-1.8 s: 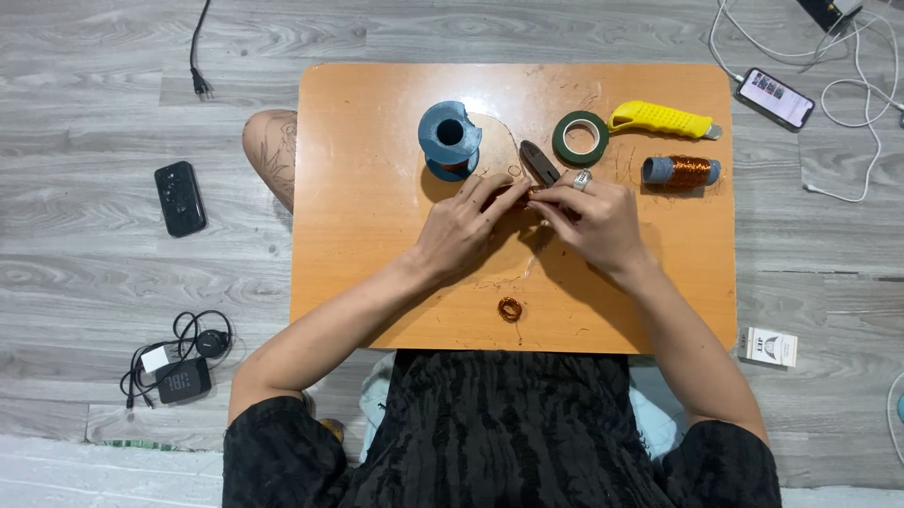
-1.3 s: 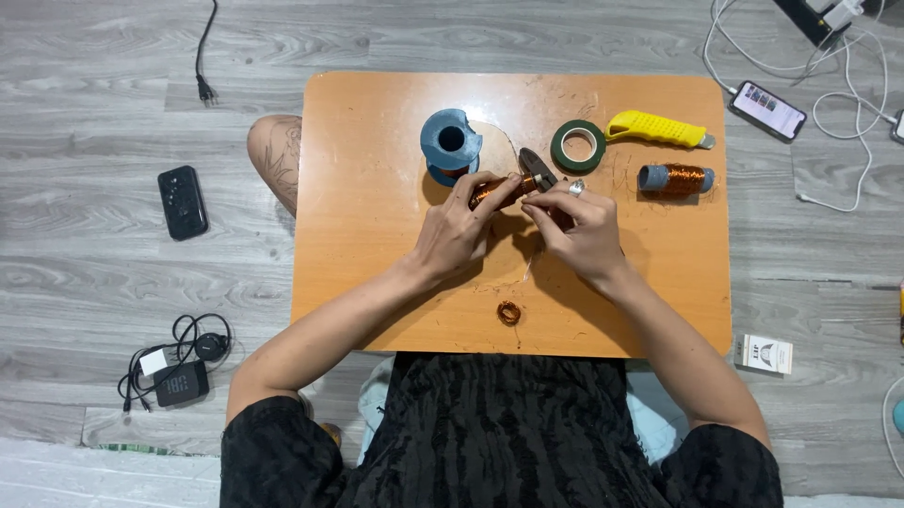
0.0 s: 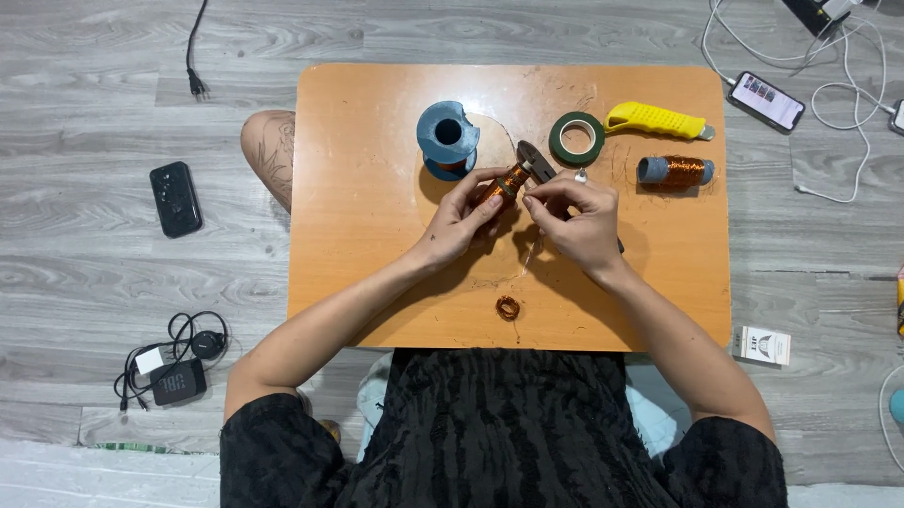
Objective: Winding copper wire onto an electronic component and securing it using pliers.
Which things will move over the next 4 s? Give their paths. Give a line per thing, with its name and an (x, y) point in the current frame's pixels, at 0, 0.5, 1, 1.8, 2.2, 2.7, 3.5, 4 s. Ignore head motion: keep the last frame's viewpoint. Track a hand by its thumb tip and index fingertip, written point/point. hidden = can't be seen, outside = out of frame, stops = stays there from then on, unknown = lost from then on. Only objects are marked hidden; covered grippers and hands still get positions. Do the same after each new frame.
copper-wound cylindrical component: (503, 189) (498, 186) (510, 220) (508, 223) (497, 199) stops
left hand: (500, 194)/(510, 167) (489, 185)/(504, 163) (494, 206)/(521, 194) (493, 208)/(522, 198) (499, 208)/(505, 174) (502, 209)/(500, 173) (506, 211)/(506, 177) (506, 210)/(506, 177)

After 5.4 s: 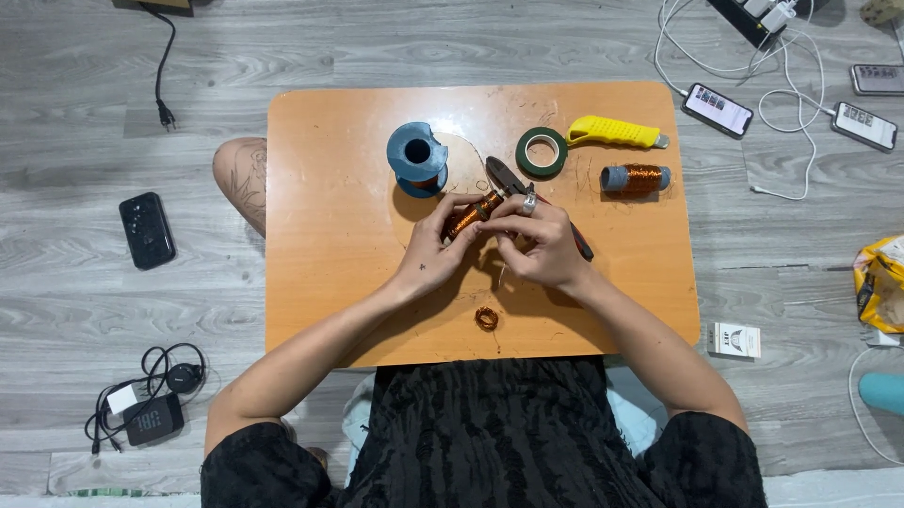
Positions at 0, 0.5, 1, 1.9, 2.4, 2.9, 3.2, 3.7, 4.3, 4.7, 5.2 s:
copper-wound cylindrical component: (473, 214) (473, 222) (475, 228) (474, 233) stops
left hand: (484, 225)/(488, 195) (486, 230)/(495, 205) (483, 237)/(496, 219) (480, 246)/(491, 221) stops
right hand: (500, 228)/(485, 232) (498, 222)/(484, 225) (494, 230)/(488, 233) (490, 235)/(492, 233) (497, 234)/(502, 234) (496, 241)/(499, 239) (494, 239)/(498, 236) (494, 238)/(500, 236) stops

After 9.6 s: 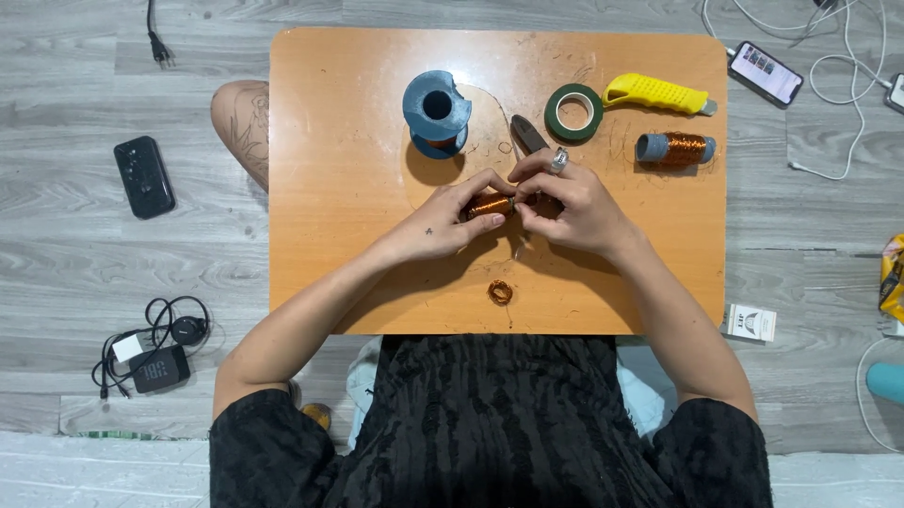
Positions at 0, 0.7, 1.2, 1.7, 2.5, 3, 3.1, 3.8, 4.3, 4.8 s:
copper-wound cylindrical component: (496, 205) (495, 200) (494, 193) (495, 196) (495, 199) (495, 195) (494, 195) (492, 189) stops
left hand: (504, 220)/(514, 195) (504, 217)/(513, 192) (504, 208)/(511, 182) (504, 211)/(513, 183) (504, 212)/(512, 187) (503, 208)/(514, 181) (501, 206)/(511, 180) (503, 201)/(514, 170) (501, 196)/(510, 170) (498, 192)/(506, 166)
right hand: (519, 202)/(521, 201) (515, 198)/(519, 195) (512, 190)/(516, 183) (513, 194)/(518, 188) (516, 195)/(515, 194) (516, 181)/(517, 182) (515, 185)/(518, 185) (508, 183)/(508, 189) (504, 196)/(506, 195) (507, 206)/(505, 204)

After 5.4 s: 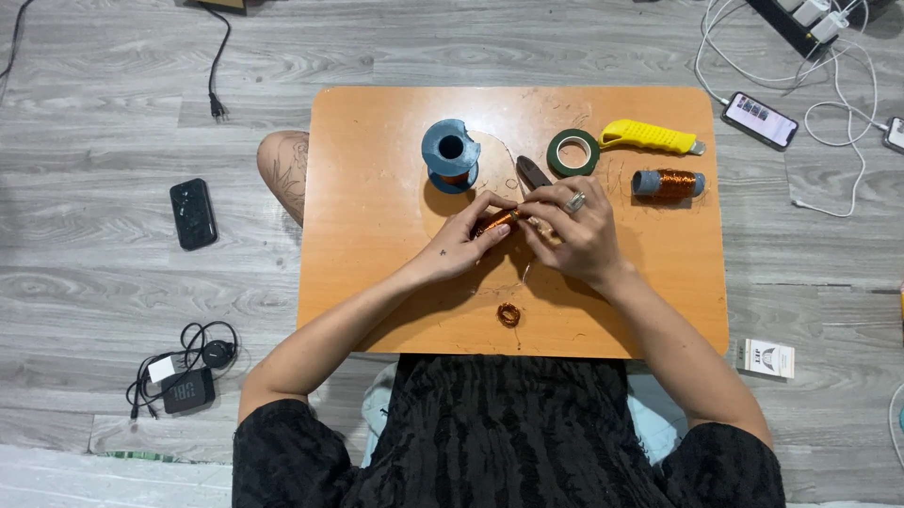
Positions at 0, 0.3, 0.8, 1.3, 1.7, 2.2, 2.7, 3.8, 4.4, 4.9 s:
left hand: (510, 229)/(518, 206) (508, 228)/(515, 208) (510, 232)/(517, 207) (497, 218)/(507, 203) (501, 221)/(500, 193) (502, 226)/(502, 200) (504, 234)/(509, 207) (506, 227)/(514, 209) (500, 230)/(511, 202) (504, 224)/(509, 203)
right hand: (519, 215)/(521, 205) (525, 211)/(519, 215) (522, 213)/(517, 215) (520, 211)/(517, 216) (519, 209)/(518, 215) (519, 214)/(514, 217) (518, 215)/(514, 220) (496, 449)/(439, 424) (466, 335)/(446, 258) (402, 420)/(385, 425)

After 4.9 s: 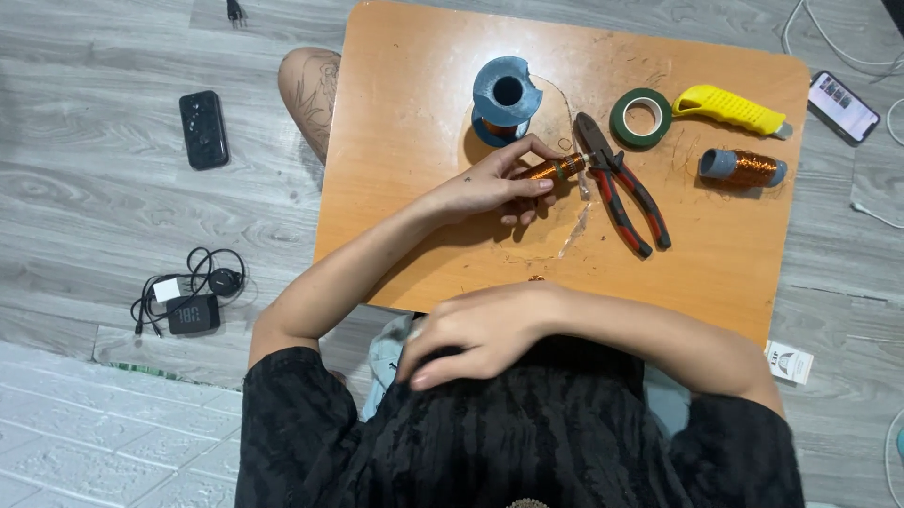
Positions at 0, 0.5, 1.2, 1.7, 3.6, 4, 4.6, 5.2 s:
copper-wound cylindrical component: (552, 171) (550, 181) (545, 196) (546, 196) (532, 176) stops
left hand: (548, 180)/(556, 157) (548, 194)/(559, 178) (549, 215)/(559, 184) (552, 213)/(566, 180) (535, 167)/(534, 164) (538, 163)/(542, 162) (540, 167)/(544, 163) (537, 163)/(541, 156)
right hand: (423, 380)/(403, 380) (612, 124)/(603, 98) (575, 165)/(570, 171) (575, 171)/(569, 176) outside (598, 249)/(595, 242) (560, 181)/(558, 179) (560, 172)/(554, 169)

